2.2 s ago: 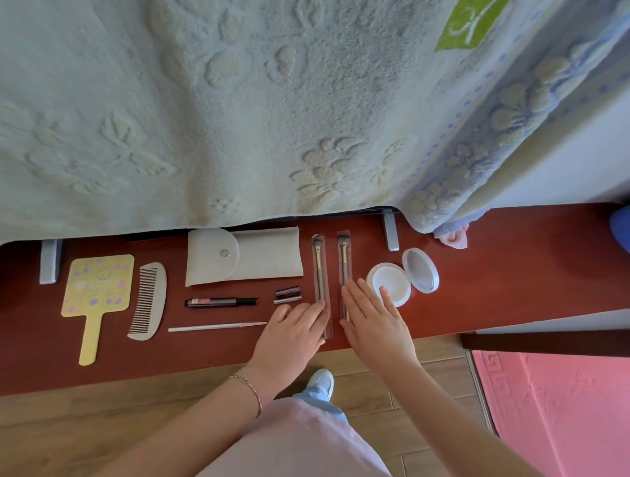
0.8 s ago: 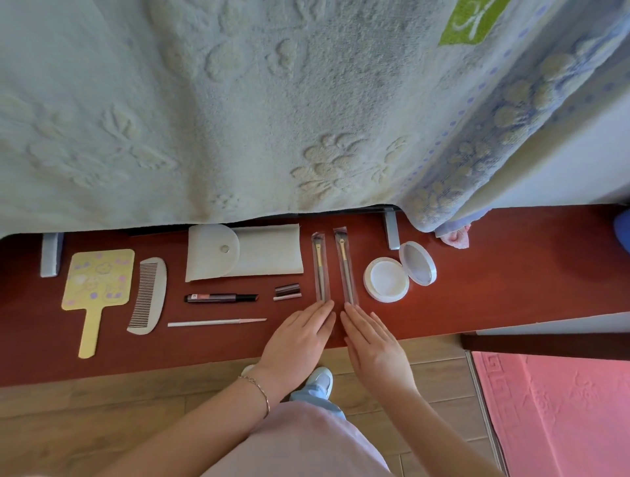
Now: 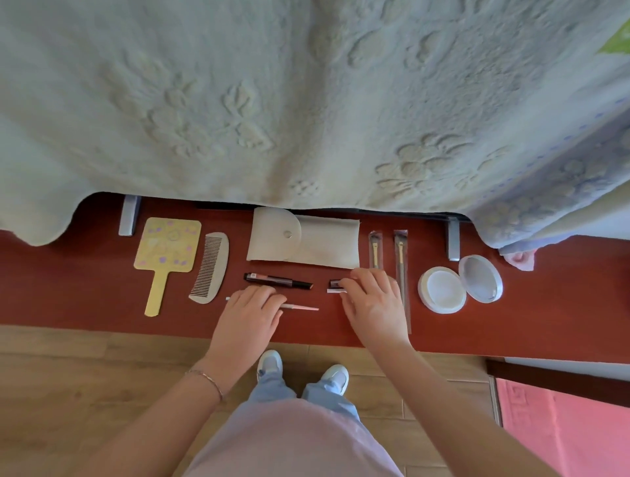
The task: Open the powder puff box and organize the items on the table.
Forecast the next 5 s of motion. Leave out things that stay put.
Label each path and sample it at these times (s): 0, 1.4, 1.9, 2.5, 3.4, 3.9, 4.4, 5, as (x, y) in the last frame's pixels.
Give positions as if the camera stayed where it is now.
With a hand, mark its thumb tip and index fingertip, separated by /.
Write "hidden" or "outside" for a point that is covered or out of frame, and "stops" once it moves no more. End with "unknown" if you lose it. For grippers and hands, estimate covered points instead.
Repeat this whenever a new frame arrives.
small silver cap: (338, 291) (343, 314) (342, 314) (342, 314) (346, 315) (346, 310) (342, 304) (346, 313)
dark glossy cap: (337, 283) (337, 283) (344, 288) stops
black makeup pen: (279, 281) (279, 281) (290, 290) (291, 288) (284, 286) stops
left hand: (275, 319)/(279, 302) (286, 305)/(289, 294) (279, 300)/(286, 286) (281, 297)/(288, 280) (281, 319)/(286, 305) (276, 292)/(280, 278) (276, 297)/(280, 283) (281, 320)/(285, 310)
right hand: (349, 292)/(347, 283) (352, 297)/(352, 287) (351, 293)/(349, 284) (346, 300)/(344, 286) (353, 319)/(353, 311) (348, 310)/(350, 299) (351, 299)/(350, 286) (356, 316)/(355, 310)

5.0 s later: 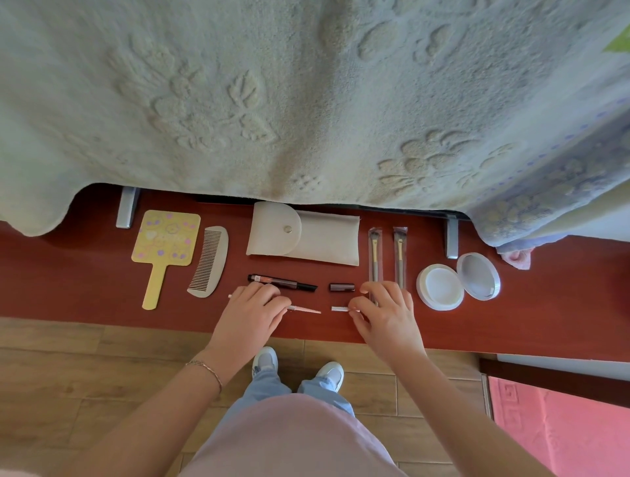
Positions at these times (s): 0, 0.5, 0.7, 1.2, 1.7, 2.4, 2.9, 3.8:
small silver cap: (345, 309) (344, 310) (345, 307) (341, 296) (348, 294) (346, 307) (344, 312) (344, 312)
thin white makeup pencil: (288, 307) (286, 305) (285, 306) (275, 303) stops
left hand: (280, 315)/(285, 305) (280, 315)/(285, 304) (281, 315)/(285, 301) (217, 306)/(224, 293) (203, 310)/(216, 303) (247, 303)/(257, 289) (211, 284)/(224, 268) (204, 286)/(217, 264)
right hand: (354, 312)/(354, 306) (356, 314)/(354, 305) (354, 312)/(354, 298) (355, 304)/(352, 300) (360, 305)/(366, 291) (362, 314)/(362, 308) (351, 321)/(351, 311) (348, 319)/(345, 309)

